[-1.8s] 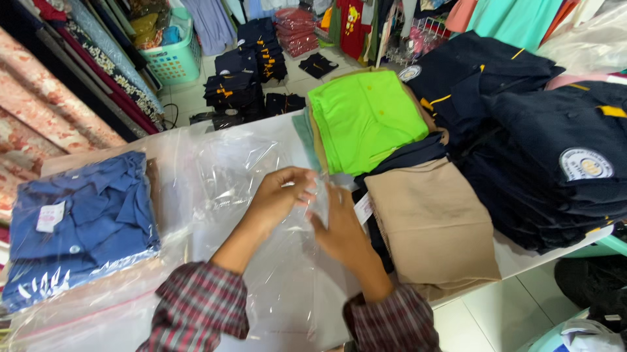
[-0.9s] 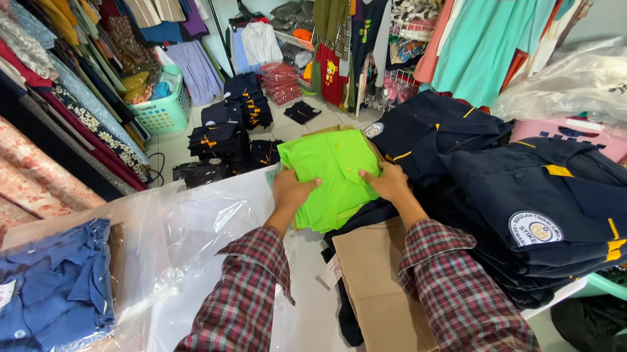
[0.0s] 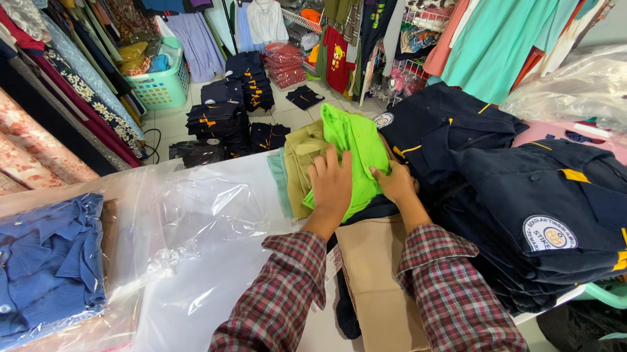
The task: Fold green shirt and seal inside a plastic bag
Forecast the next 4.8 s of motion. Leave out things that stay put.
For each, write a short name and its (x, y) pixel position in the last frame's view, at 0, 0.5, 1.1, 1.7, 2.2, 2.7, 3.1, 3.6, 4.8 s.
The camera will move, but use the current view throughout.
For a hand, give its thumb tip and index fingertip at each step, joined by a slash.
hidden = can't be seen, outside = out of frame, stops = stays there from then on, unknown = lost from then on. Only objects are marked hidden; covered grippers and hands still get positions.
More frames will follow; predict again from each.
lime green buttoned shirt: (355, 159) (342, 166) (351, 163) (355, 149) (303, 240) outside outside outside (216, 346)
left hand: (338, 164)/(343, 160) (324, 149)/(311, 138) (328, 150)/(329, 128) (317, 132)/(314, 115) (237, 199)/(228, 164) outside/(181, 310) (158, 321)/(190, 271) (193, 291)/(227, 266) outside/(252, 349)
right hand: (373, 168)/(386, 165) (372, 168)/(382, 166) (372, 170)/(390, 152) (378, 138)/(390, 127) (330, 201)/(344, 163) (292, 315)/(299, 293) outside outside outside/(284, 347)

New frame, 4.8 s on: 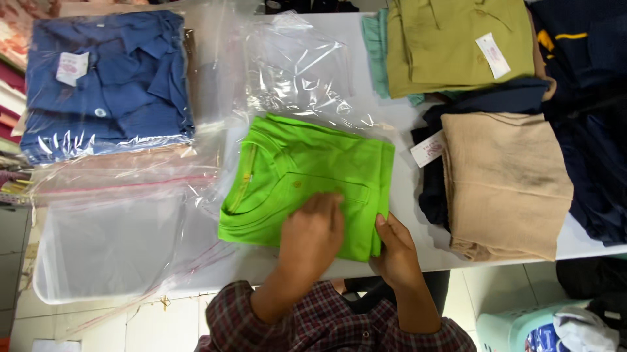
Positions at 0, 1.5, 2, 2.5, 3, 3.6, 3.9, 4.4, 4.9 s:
lime green buttoned shirt: (309, 188) (313, 183) (316, 175) (298, 144) (349, 152) (363, 208) (365, 213) (358, 217) (325, 225)
lime green buttoned shirt: hidden hidden (366, 191) (364, 155) (531, 122) (516, 168) (510, 172) stops
left hand: (334, 205)/(340, 199) (364, 207)/(366, 185) (334, 194)/(331, 173) (282, 178)/(277, 157) (342, 186)/(341, 165) (414, 260)/(417, 238) (381, 278)/(371, 269) (335, 256)/(355, 236) (308, 247)/(307, 232)
right hand: (378, 216)/(360, 210) (376, 209)/(370, 191) (370, 180)/(372, 164) (395, 144)/(394, 123) outside/(614, 85) (574, 203)/(592, 190) (419, 232)/(422, 216) (404, 238)/(406, 212) (439, 219)/(380, 202)

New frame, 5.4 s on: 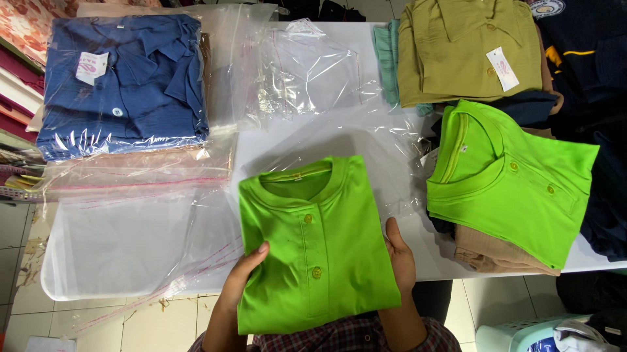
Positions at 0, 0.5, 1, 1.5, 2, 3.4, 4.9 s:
lime green buttoned shirt: (313, 244) (306, 234) (318, 217) (352, 241) (415, 202) (341, 196) (369, 182)
clear plastic bag: (353, 156) (353, 156) (353, 156) (353, 156) (333, 193) (313, 94) (321, 91)
left hand: (265, 254)/(267, 240) (261, 261)/(264, 235) (327, 244)/(314, 192) (304, 245)/(367, 239) (296, 229)/(307, 217) (308, 133)/(309, 128) (317, 147)/(324, 135)
right hand: (394, 223)/(361, 214) (370, 214)/(340, 212) (342, 225)/(344, 192) (343, 248)/(356, 204) (402, 194)/(398, 182) (375, 224)/(351, 174) (369, 187)/(376, 147)

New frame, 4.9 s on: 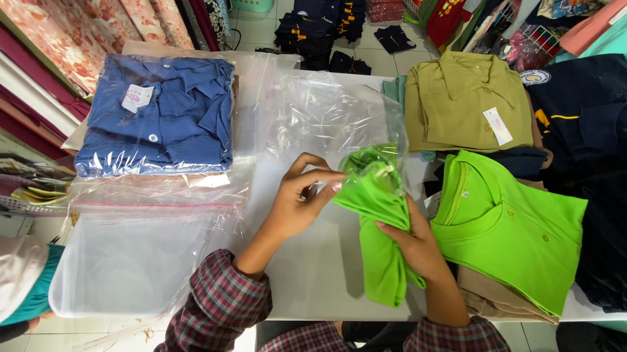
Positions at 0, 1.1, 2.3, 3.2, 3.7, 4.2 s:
lime green buttoned shirt: (380, 220) (355, 202) (361, 160) (377, 152) (364, 156) (383, 147)
clear plastic bag: (348, 137) (350, 135) (366, 130) (372, 152) (364, 153) (368, 157)
left hand: (339, 184)/(346, 174) (355, 202)/(366, 202) (351, 196)/(368, 191) (354, 208)/(364, 192) (336, 208)/(368, 181) (373, 221)/(374, 173)
right hand: (381, 224)/(388, 188) (356, 200)/(359, 186) (354, 181)/(366, 147) (375, 167)/(384, 149) (366, 177)/(365, 165) (382, 155)/(387, 139)

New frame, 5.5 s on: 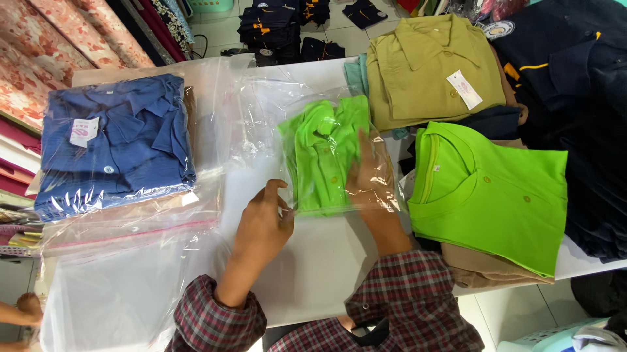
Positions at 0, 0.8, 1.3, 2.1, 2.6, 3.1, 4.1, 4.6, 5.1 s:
lime green buttoned shirt: (328, 156) (335, 153) (333, 157) (329, 159) (315, 182) (320, 199) (296, 140) (310, 239) (319, 234)
clear plastic bag: (328, 152) (323, 150) (323, 154) (324, 157) (310, 178) (330, 189) (298, 131) (317, 260) (323, 257)
left hand: (285, 212)/(285, 188) (302, 221)/(305, 218) (302, 219)/(300, 220) (294, 218)/(307, 218) (268, 182)/(278, 172) (226, 164)/(232, 153) (174, 161)/(180, 159) (248, 288)/(259, 275) (266, 188)/(252, 177)
right hand: (355, 152)/(368, 124) (278, 149)/(276, 133) (289, 153)/(293, 132) (419, 189)/(408, 185) (384, 238)/(364, 184) (401, 216)/(402, 209) (397, 121)/(400, 122) (416, 335)/(393, 273) (342, 196)/(370, 166)

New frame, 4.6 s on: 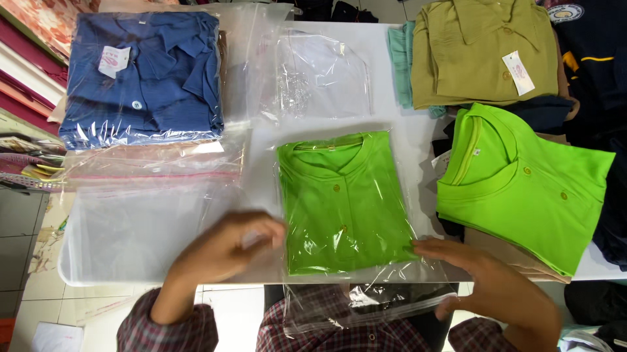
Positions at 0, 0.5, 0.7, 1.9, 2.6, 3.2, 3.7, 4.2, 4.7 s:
lime green buttoned shirt: (343, 203) (344, 202) (343, 195) (334, 188) stops
clear plastic bag: (348, 225) (344, 225) (345, 218) (335, 206) stops
left hand: (276, 242)/(288, 231) (296, 149)/(281, 137) (298, 141)/(277, 132) (326, 166)/(313, 131) (319, 162)/(298, 129) (328, 175)/(316, 137) (334, 180)/(324, 144) (328, 183)/(320, 142) (332, 176)/(323, 136)
right hand: (432, 310)/(416, 249) (373, 167)/(404, 142) (376, 159)/(394, 145) (344, 157)/(343, 128) (371, 194)/(371, 165) (370, 199)/(369, 166) (366, 206)/(366, 171) (365, 205)/(367, 170) (369, 198)/(368, 164)

